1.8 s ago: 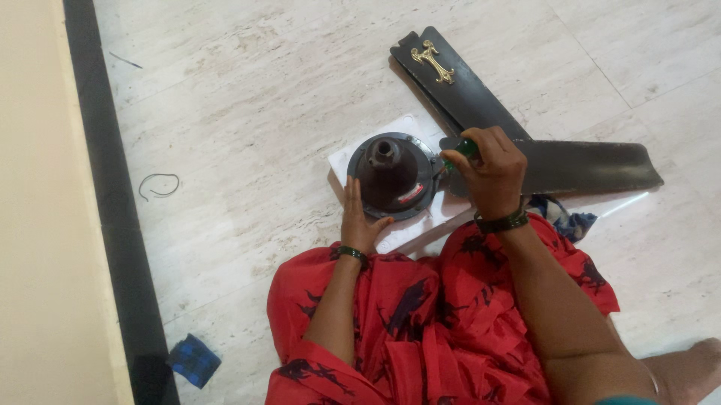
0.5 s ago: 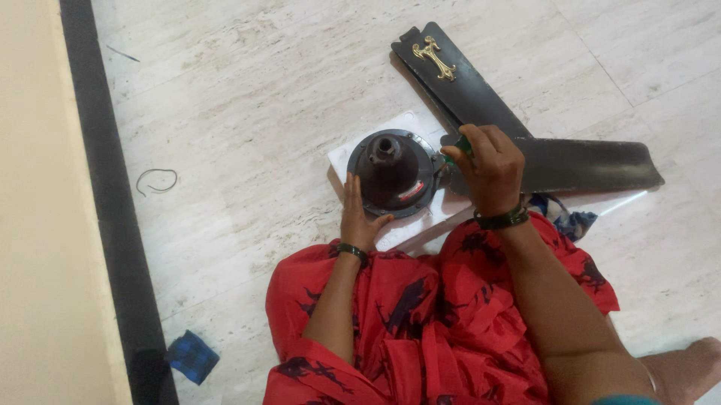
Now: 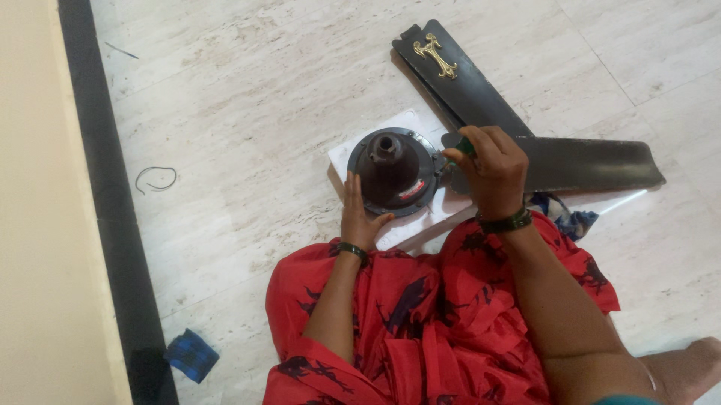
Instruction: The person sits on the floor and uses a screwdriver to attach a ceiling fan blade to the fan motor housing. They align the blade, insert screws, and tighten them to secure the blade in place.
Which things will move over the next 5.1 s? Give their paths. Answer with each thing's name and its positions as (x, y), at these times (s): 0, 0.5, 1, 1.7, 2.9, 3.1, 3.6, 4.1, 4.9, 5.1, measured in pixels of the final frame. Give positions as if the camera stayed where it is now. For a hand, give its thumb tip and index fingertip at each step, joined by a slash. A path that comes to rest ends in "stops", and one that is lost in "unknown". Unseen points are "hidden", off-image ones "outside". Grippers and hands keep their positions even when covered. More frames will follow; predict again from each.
left hand: (393, 219)/(355, 173) (393, 218)/(355, 174) (393, 218)/(354, 173) (393, 220)/(355, 175) (395, 219)/(357, 175) (393, 219)/(355, 174) (391, 219)/(353, 175) (390, 218)/(352, 174) (389, 217)/(350, 174) (379, 208)/(353, 179)
right hand: (441, 149)/(462, 129) (437, 151)/(458, 131) (438, 152)/(457, 130) (436, 152)/(457, 132) (445, 136)/(446, 117) (451, 147)/(440, 123) (447, 134)/(452, 113) (443, 139)/(449, 129) (444, 136)/(454, 120) (452, 131)/(460, 116)

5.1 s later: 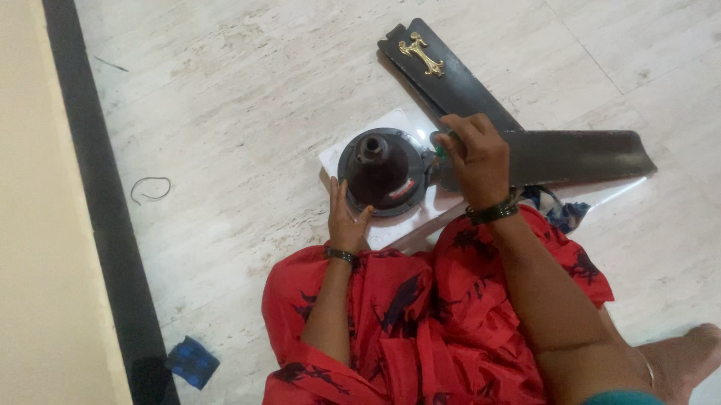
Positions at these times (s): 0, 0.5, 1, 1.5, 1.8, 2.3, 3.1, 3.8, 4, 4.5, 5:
green-handled screwdriver: (443, 150) (439, 153) (436, 151) (436, 153) (436, 151) (438, 151) (437, 155) (437, 150) (436, 153) (440, 156) (434, 161)
left hand: (372, 210)/(344, 183) (360, 207)/(354, 202) (361, 205)/(353, 202) (360, 208)/(354, 203) (359, 207)/(353, 203) (358, 206)/(353, 202) (362, 206)/(339, 184) (366, 210)/(339, 182) stops
right hand: (436, 132)/(444, 116) (437, 132)/(447, 118) (439, 132)/(443, 107) (431, 132)/(441, 119) (441, 134)/(440, 109) (437, 132)/(444, 116) (430, 143)/(440, 122) (431, 142)/(440, 120) (435, 139)/(440, 114) (428, 146)/(443, 137) (429, 154)/(428, 130)

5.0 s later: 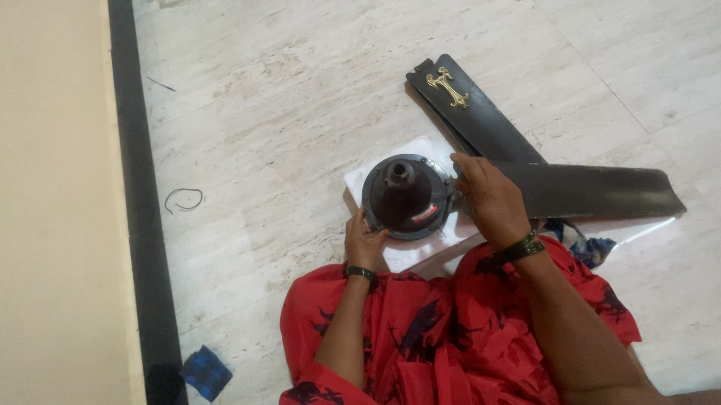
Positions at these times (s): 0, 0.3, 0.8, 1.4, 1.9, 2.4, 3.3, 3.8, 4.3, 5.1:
green-handled screwdriver: (460, 187) (463, 178) (460, 181) (455, 181) (456, 181) (460, 182) (467, 172) (462, 176) (473, 175) (415, 210)
left hand: (387, 232)/(363, 204) (386, 231)/(363, 202) (384, 232)/(364, 204) (388, 234)/(365, 207) (387, 236)/(369, 208) (387, 236)/(370, 209) (387, 237)/(369, 208) (386, 238)/(369, 209) (385, 237)/(368, 209) (384, 225)/(378, 215)
right hand: (455, 180)/(455, 157) (455, 175)/(467, 152) (451, 182)/(459, 162) (448, 184)/(450, 165) (448, 175)/(452, 156) (455, 170)/(460, 153) (454, 167)/(466, 148) (446, 180)/(461, 163) (479, 156)/(495, 145) (431, 207)/(425, 196)

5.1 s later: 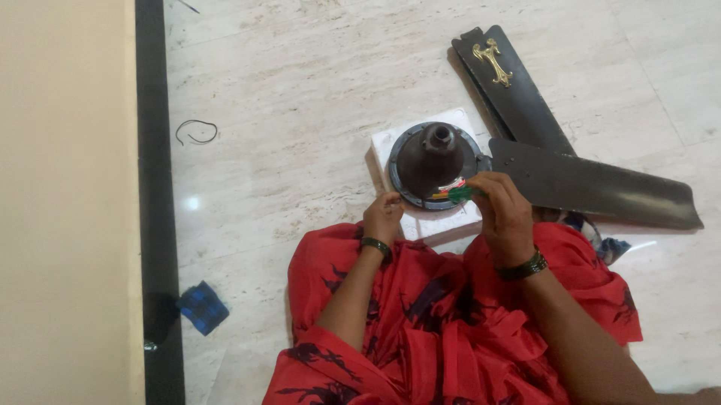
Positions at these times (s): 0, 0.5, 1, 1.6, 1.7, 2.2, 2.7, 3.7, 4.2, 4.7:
green-handled screwdriver: (457, 194) (448, 199) (440, 201) (440, 203) (437, 206) (436, 205) (441, 214) (445, 213) stops
right hand: (474, 193)/(472, 181) (462, 205)/(458, 195) (455, 205)/(452, 198) (453, 210)/(447, 205) (453, 214)/(447, 208) (451, 212)/(447, 206) (448, 217)/(442, 207) (452, 219)/(443, 201) (450, 221)/(440, 202) (445, 221)/(446, 190)

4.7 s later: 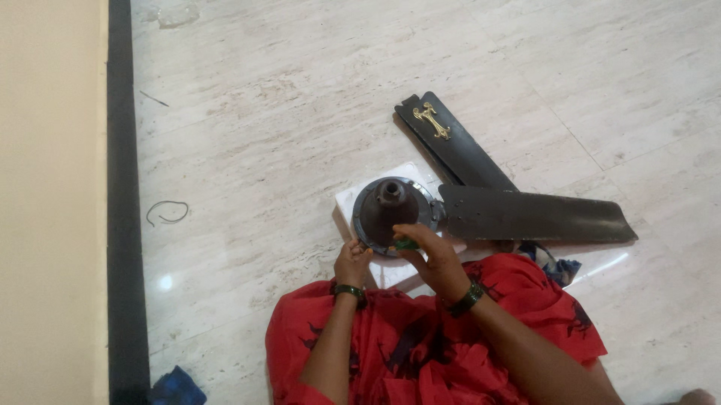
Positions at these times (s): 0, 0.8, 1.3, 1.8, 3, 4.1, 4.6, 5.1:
green-handled screwdriver: (402, 245) (400, 244) (401, 244) (405, 243) (432, 237) (447, 222) stops
left hand: (370, 249)/(358, 239) (370, 249)/(357, 239) (371, 248)/(358, 239) (368, 250)/(357, 241) (366, 253)/(362, 245) (369, 252)/(365, 244) (382, 252)/(377, 249) (385, 249)/(380, 248)
right hand: (401, 253)/(396, 225) (402, 251)/(397, 234) (404, 253)/(397, 234) (407, 250)/(405, 225) (460, 226)/(458, 226) (488, 216)/(482, 219) (497, 212)/(490, 219) (491, 213)/(485, 217)

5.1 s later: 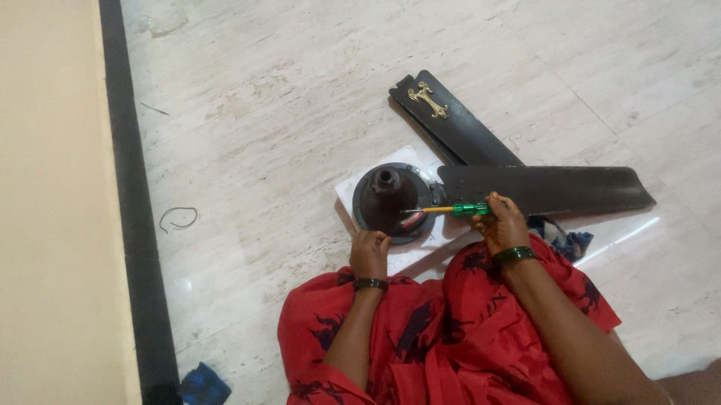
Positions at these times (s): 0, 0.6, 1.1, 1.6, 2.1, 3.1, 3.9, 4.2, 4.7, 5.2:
green-handled screwdriver: (454, 209) (451, 211) (442, 226) (435, 239) (439, 253) (439, 250) (428, 253) stops
dark fan blade with gold ornament: (461, 126) (461, 126) (461, 126) (461, 126) (462, 129) (478, 124) stops
left hand: (389, 239)/(383, 239) (389, 239)/(384, 237) (381, 240)/(384, 238) (399, 253)/(406, 255) (401, 256)/(407, 263) (402, 255)/(408, 260) (393, 255)/(399, 263) (390, 262)/(397, 268) stops
right hand: (494, 195)/(489, 199) (491, 194)/(484, 199) (471, 204)/(468, 206) (474, 177)/(471, 177) (461, 166)/(475, 139) (477, 137)/(478, 139) (443, 231)/(463, 196) (449, 234)/(460, 197) (454, 230)/(458, 197) (450, 228)/(461, 197)

